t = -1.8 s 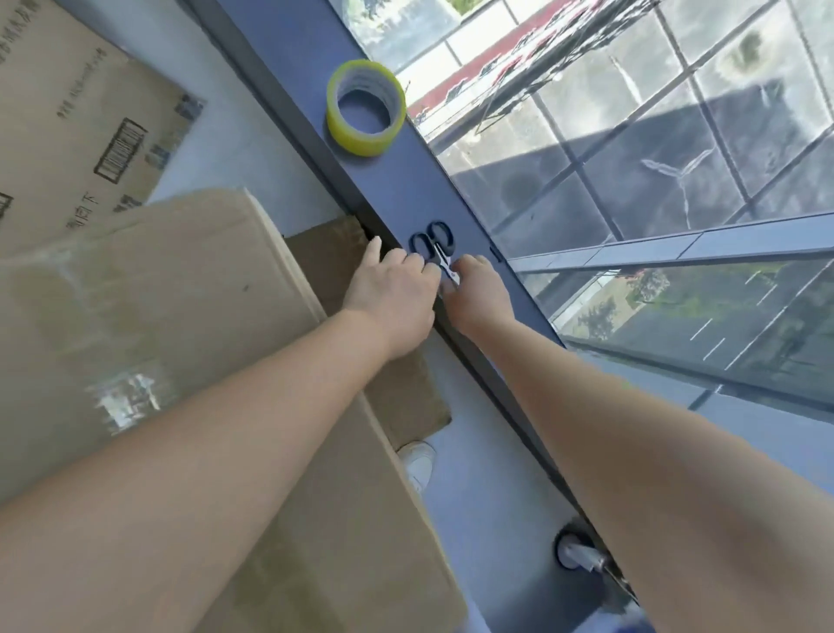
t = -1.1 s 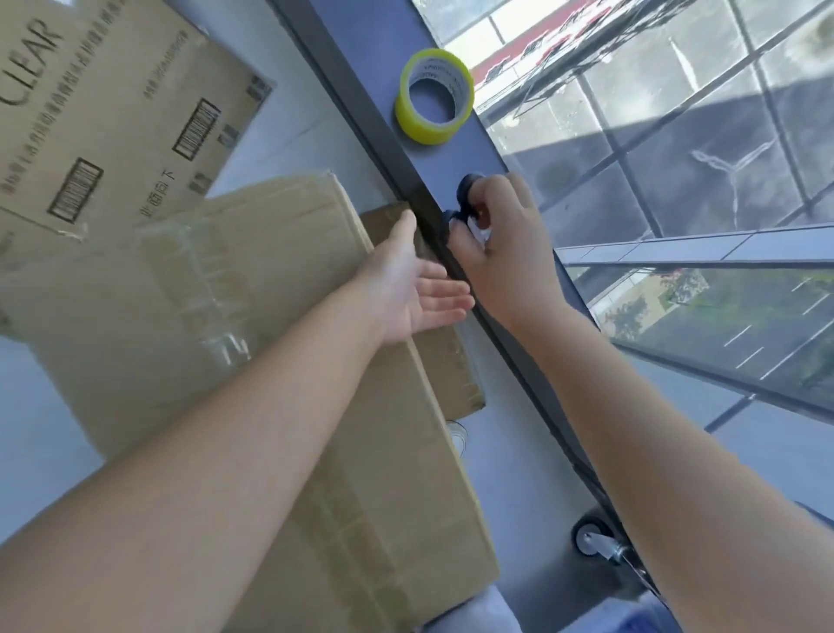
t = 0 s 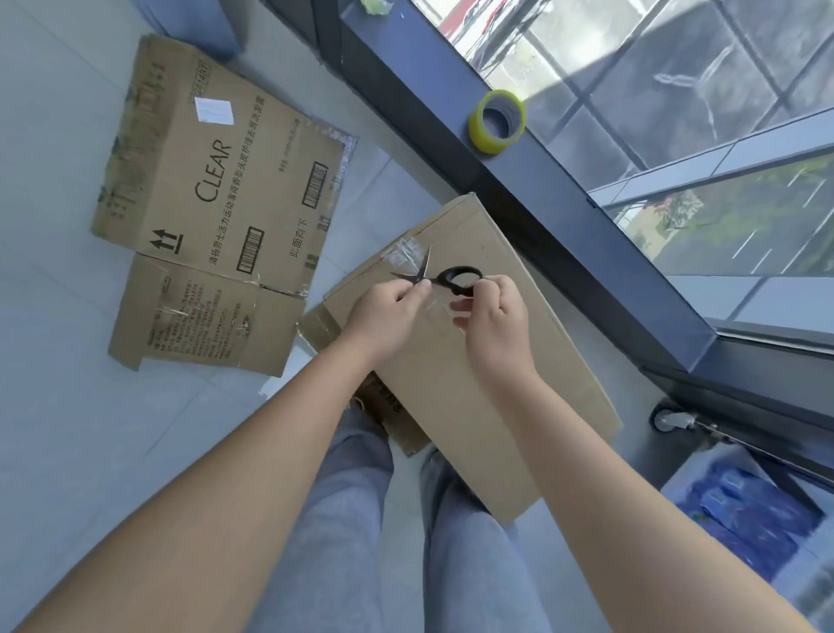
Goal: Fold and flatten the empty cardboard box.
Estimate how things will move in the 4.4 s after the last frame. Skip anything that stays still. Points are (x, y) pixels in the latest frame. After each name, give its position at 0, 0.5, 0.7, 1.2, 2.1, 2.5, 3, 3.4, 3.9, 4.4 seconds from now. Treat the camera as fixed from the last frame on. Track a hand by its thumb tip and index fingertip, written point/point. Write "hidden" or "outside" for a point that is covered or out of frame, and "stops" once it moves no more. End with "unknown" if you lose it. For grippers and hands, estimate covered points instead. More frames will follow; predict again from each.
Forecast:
black-handled scissors: (437, 278) (421, 315) (394, 293) (404, 222) (389, 242) (359, 262) (379, 225) (445, 266) (419, 251) (411, 251)
brown cardboard box with purple stripe: (469, 352) (469, 352) (469, 352) (487, 340) (463, 353) (457, 348) (485, 340) (485, 340) (469, 333) (475, 339)
left hand: (423, 278)/(420, 308) (405, 327)/(384, 324) (388, 309)/(377, 327) (384, 227)/(365, 246) (357, 247)/(349, 248) (336, 270)/(320, 272) (364, 242)/(354, 254) (417, 320)/(423, 297) (390, 298)/(372, 260) (399, 317)/(375, 262)
right hand: (479, 283)/(463, 288) (448, 334)/(442, 344) (470, 368)/(460, 371) (434, 283)/(461, 250) (444, 302)/(442, 249) (448, 299)/(444, 247) (446, 272)/(454, 273) (414, 280)/(404, 295) (434, 283)/(431, 282) (447, 289)/(437, 268)

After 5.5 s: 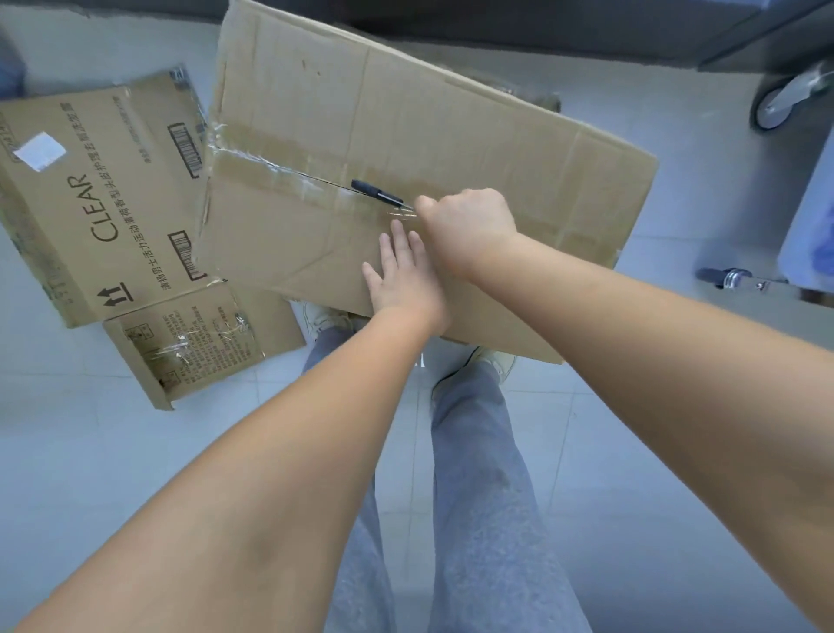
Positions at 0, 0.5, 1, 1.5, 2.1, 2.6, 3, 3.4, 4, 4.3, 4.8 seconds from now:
black-handled scissors: (394, 201) (563, 253) (681, 285) (724, 269) (702, 272) (686, 264) (651, 313) (635, 341) (591, 279) (486, 192) (223, 11)
brown cardboard box with purple stripe: (417, 196) (407, 208) (411, 203) (418, 203) (403, 196) (399, 197) (400, 201) (393, 221) (406, 198) stops
left hand: (428, 292)/(404, 225) (529, 336)/(510, 265) (570, 349)/(586, 286) (562, 335)/(557, 270) (537, 345)/(558, 279) (522, 340)/(559, 280) (521, 325)/(559, 275) (519, 344)/(551, 296) (523, 212)/(544, 304) (429, 181)/(446, 231) (300, 98)/(338, 123)
right hand: (448, 218)/(440, 207) (584, 265)/(567, 256) (681, 301)/(658, 285) (654, 279)/(654, 293) (643, 282)/(638, 292) (635, 279)/(627, 282) (603, 339)/(599, 333) (590, 364)/(586, 362) (622, 350)/(606, 303) (496, 218)/(517, 217) (337, 99)/(327, 95)

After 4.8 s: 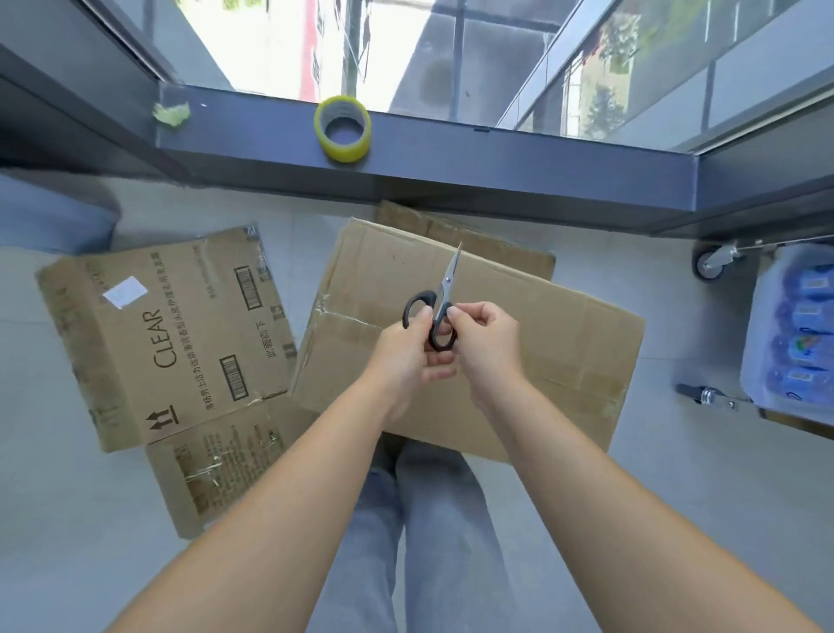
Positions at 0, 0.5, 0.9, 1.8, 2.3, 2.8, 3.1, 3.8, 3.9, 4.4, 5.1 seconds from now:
black-handled scissors: (439, 303) (439, 206) (433, 162) (422, 153) stops
brown cardboard box with purple stripe: (467, 339) (467, 339) (467, 339) (463, 342) (466, 342) (469, 355) (457, 382) (466, 338) (461, 334) (455, 338) (478, 306)
left hand: (428, 308)/(455, 326) (402, 210)/(395, 206) (403, 163)/(410, 166) (425, 398)/(420, 337) (420, 410)/(423, 330) (390, 439)/(398, 418) (408, 540)/(394, 452) (433, 378)/(426, 362) (432, 382)/(427, 365) (458, 339)/(455, 335) (467, 278)/(474, 214)
right hand: (452, 308)/(450, 310) (433, 207)/(434, 208) (429, 162)/(426, 160) (444, 390)/(452, 352) (428, 393)/(456, 350) (438, 425)/(456, 410) (405, 534)/(421, 494) (470, 356)/(462, 353) (481, 341)/(469, 340) (501, 219)/(507, 211) (505, 276)/(527, 218)

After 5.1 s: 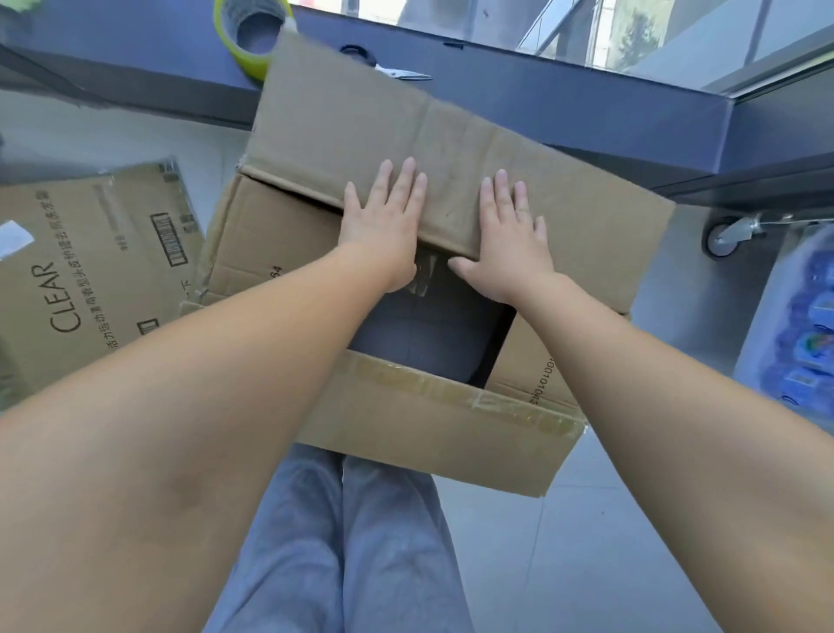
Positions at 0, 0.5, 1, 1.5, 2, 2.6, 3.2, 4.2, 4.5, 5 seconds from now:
brown cardboard box with purple stripe: (424, 287) (424, 283) (419, 309) (412, 349) (426, 395) (427, 448) (386, 431) (344, 554) outside hidden
left hand: (405, 254)/(417, 166) (348, 258)/(396, 180) (327, 364)/(370, 310) (257, 350)/(292, 253) (77, 471)/(139, 387) (191, 605)/(178, 481) (172, 526)/(211, 482) outside outside unknown
right hand: (454, 254)/(489, 175) (491, 330)/(549, 256) (548, 369)/(603, 323) (558, 462)/(572, 442) (651, 465)/(626, 431) (686, 470)/(668, 429) (691, 414)/(609, 426) (555, 591)/(553, 544) outside unknown

